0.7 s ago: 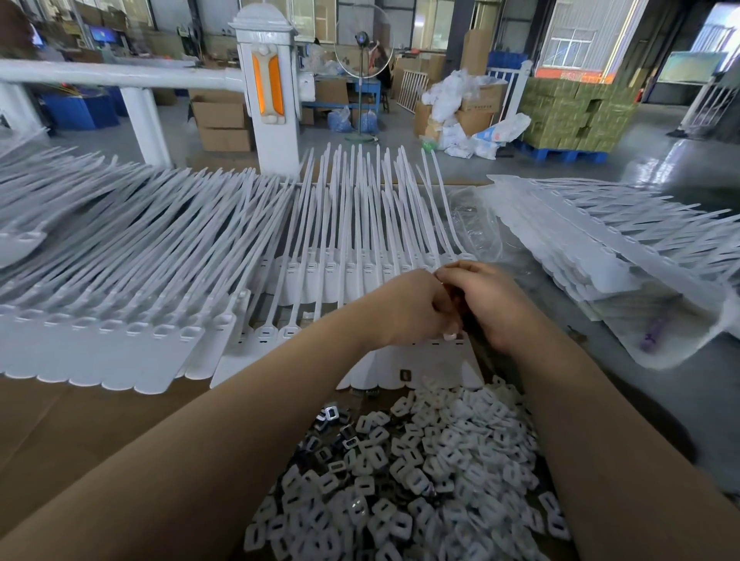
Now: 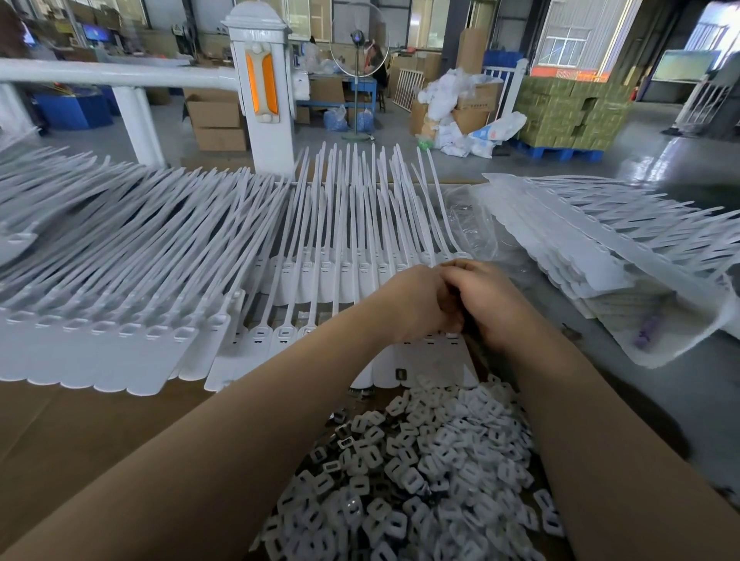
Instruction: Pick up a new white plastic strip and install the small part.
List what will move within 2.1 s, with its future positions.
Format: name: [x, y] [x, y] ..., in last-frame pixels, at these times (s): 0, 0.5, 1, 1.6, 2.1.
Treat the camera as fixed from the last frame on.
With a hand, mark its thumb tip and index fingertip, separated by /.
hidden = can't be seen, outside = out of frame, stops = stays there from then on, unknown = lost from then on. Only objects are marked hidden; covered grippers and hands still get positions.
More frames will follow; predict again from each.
left hand: [455, 319]/[451, 319] [458, 321]/[447, 320] [451, 320]/[445, 324] [454, 326]/[436, 316] [434, 336]/[446, 330]

